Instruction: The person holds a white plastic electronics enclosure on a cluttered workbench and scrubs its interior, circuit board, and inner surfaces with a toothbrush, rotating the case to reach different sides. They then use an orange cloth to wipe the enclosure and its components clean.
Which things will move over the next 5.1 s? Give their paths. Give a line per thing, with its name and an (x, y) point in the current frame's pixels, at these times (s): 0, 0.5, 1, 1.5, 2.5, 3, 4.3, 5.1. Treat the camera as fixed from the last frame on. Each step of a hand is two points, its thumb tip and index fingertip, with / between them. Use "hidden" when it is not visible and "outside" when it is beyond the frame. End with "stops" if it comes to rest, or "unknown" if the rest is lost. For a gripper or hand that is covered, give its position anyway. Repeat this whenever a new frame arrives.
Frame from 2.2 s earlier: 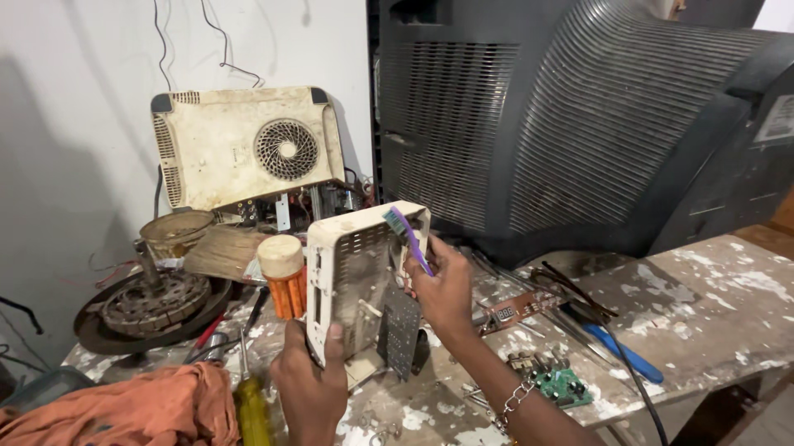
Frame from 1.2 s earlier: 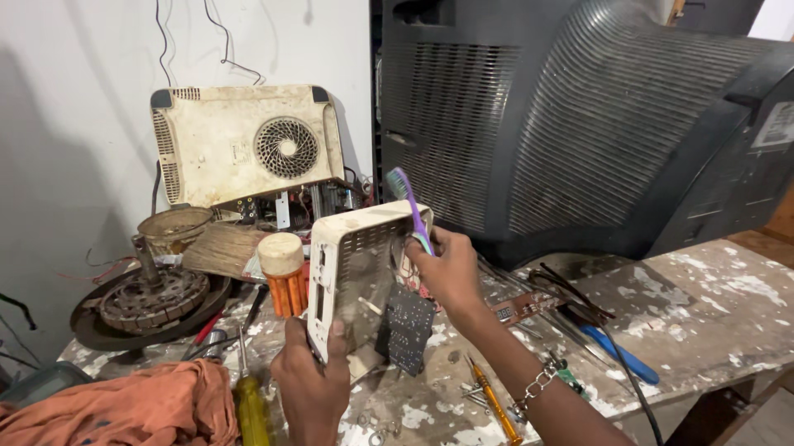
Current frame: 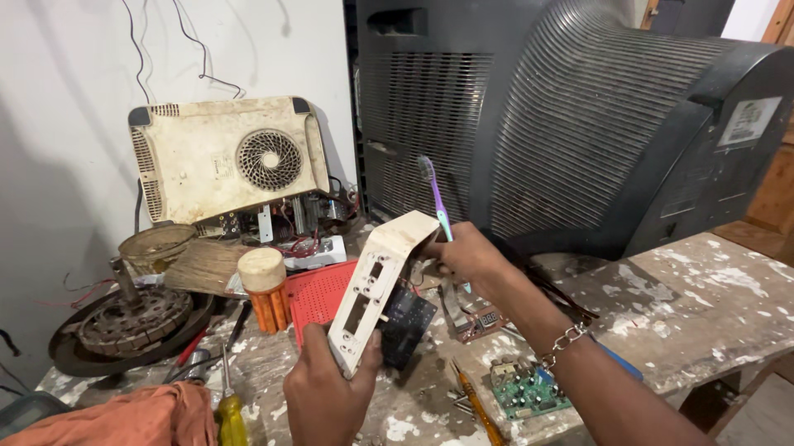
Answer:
white plastic enclosure: (382, 287) (381, 278) (379, 266) (378, 265) (346, 287) (361, 266) (346, 268) (343, 273)
purple toothbrush: (440, 211) (435, 210) (435, 210) (434, 207) (426, 201) (405, 244) (376, 211) (374, 207)
blue circuit board: (404, 326) (402, 325) (398, 322) (400, 322) (426, 326) (390, 374) (357, 385) (351, 383)
left hand: (375, 337)/(335, 340) (367, 315)/(334, 323) (364, 299)/(328, 308) (363, 298)/(333, 305) (289, 292)/(297, 335) (327, 295)/(341, 317) (332, 253)/(353, 272) (325, 245)/(357, 268)
right hand: (423, 246)/(418, 255) (416, 242)/(423, 242) (422, 243)/(431, 249) (420, 245)/(433, 248) (400, 239)/(398, 227) (398, 272)/(392, 220) (353, 232)/(330, 204) (352, 229)/(327, 209)

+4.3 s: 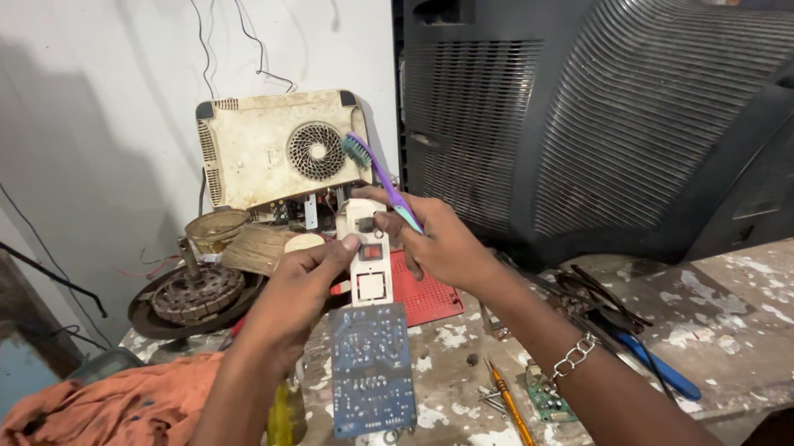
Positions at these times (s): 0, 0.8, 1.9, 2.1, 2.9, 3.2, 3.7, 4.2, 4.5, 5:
white plastic enclosure: (366, 254) (363, 259) (352, 275) (345, 277) (338, 270) (341, 266) (341, 264) stops
purple toothbrush: (397, 199) (395, 195) (383, 202) (374, 206) stops
blue circuit board: (371, 368) (366, 366) (337, 397) (333, 397) (331, 387) (338, 383) (342, 377) (339, 379) (343, 380) (337, 374)
left hand: (353, 239)/(374, 259) (346, 231)/(378, 255) (333, 222)/(357, 245) (324, 224)/(350, 252) (322, 219)/(345, 247) (324, 225)/(339, 241) (328, 242)/(321, 266) (326, 235)/(333, 263) (329, 236)/(331, 259) (331, 232)/(340, 250)
right hand: (372, 219)/(354, 191) (371, 216)/(350, 196) (361, 231)/(343, 202) (347, 231)/(330, 200) (346, 234)/(333, 206) (346, 223)/(329, 197) (347, 226)/(331, 198) (342, 223)/(326, 196) stops

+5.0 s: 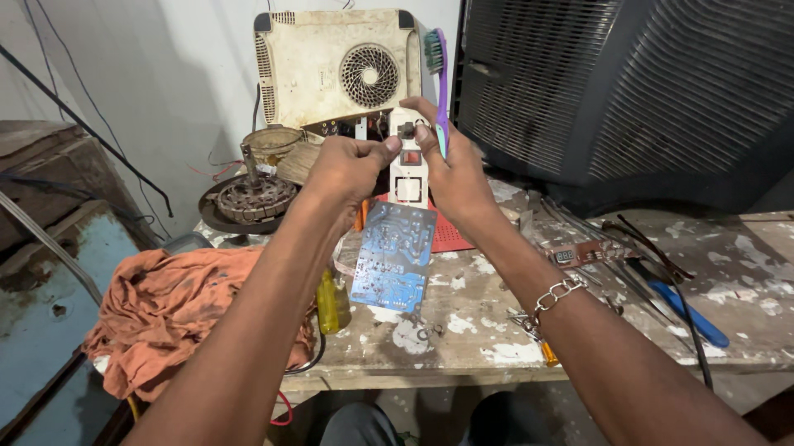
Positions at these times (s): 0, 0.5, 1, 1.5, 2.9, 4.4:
white plastic enclosure: (408, 165) (405, 162) (411, 162) (413, 197) (453, 194) (448, 201)
purple toothbrush: (442, 114) (438, 112) (445, 112) (458, 120) (517, 139) (522, 158)
blue circuit board: (393, 256) (392, 252) (389, 256) hidden (418, 212) (447, 254)
left hand: (398, 141)/(404, 160) (394, 140)/(393, 165) (416, 153)/(401, 158) (417, 159)/(425, 154) (402, 232)/(390, 194) (437, 291)/(416, 197)
right hand: (417, 127)/(405, 104) (415, 126)/(403, 105) (414, 124)/(406, 104) (421, 137)/(421, 110) (493, 152)/(494, 125) (498, 181)/(502, 150)

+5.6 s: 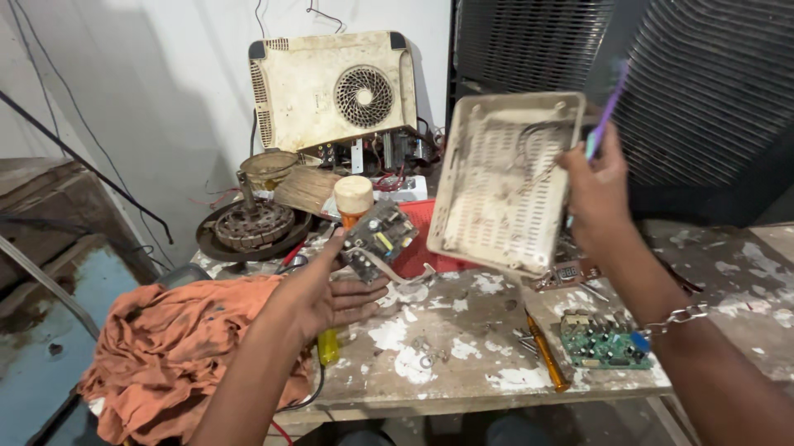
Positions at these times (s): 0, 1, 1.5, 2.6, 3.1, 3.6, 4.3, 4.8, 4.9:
white plastic enclosure: (506, 183) (528, 157) (505, 187) (420, 232) (412, 235) stops
purple toothbrush: (597, 134) (640, 115) (603, 134) (445, 243) (430, 224) (432, 226) (427, 227) stops
blue circuit board: (378, 240) (462, 257) hidden (469, 252) stops
left hand: (338, 230)/(363, 259) (457, 224)/(460, 253) (417, 201)/(424, 231) (377, 235)/(367, 234) (378, 244)/(356, 237) (397, 252)/(348, 238) (353, 244)/(353, 236) (347, 248)/(360, 252) (347, 246)/(361, 254)
right hand: (562, 156)/(576, 116) (608, 127)/(608, 123) (577, 161)/(569, 128) (442, 262)/(456, 261) (457, 221)/(461, 211) (456, 221)/(467, 210) (440, 228)/(467, 217) (437, 232)/(467, 223) (435, 225)/(466, 216)

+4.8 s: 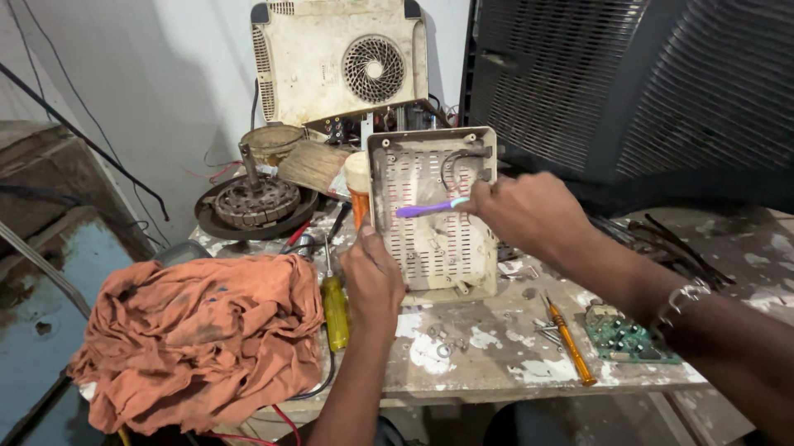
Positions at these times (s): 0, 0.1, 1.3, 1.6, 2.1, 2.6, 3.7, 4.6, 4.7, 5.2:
purple toothbrush: (452, 204) (452, 202) (456, 219) (464, 156) (471, 197) (474, 210) (471, 202) (485, 183) (483, 184) (465, 219)
right hand: (467, 214)/(500, 205) (466, 206)/(499, 198) (463, 224)/(504, 229) (469, 168)/(507, 177) (475, 207)/(515, 210) (484, 214)/(524, 217) (477, 213)/(511, 215) (492, 198)/(528, 198) (491, 194)/(526, 197) (470, 227)/(512, 227)

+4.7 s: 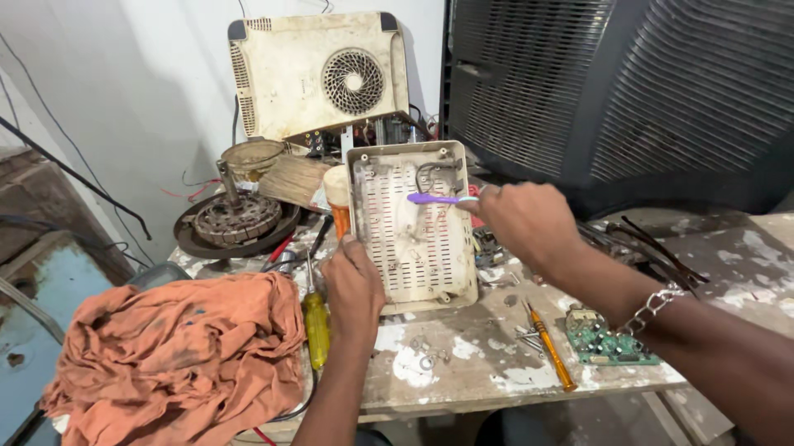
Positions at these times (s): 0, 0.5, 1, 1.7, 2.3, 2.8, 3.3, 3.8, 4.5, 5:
purple toothbrush: (459, 199) (442, 234) (438, 231) (463, 228) (448, 239) (437, 206) (420, 207) (395, 213) (395, 220) (386, 242)
right hand: (467, 209)/(502, 211) (448, 242)/(489, 240) (446, 241)/(460, 236) (479, 265)/(481, 268) (457, 269)/(459, 280) (448, 240)/(446, 236) (424, 228)/(432, 239) (406, 230)/(416, 244) (402, 239)/(420, 254) (395, 263)/(409, 273)

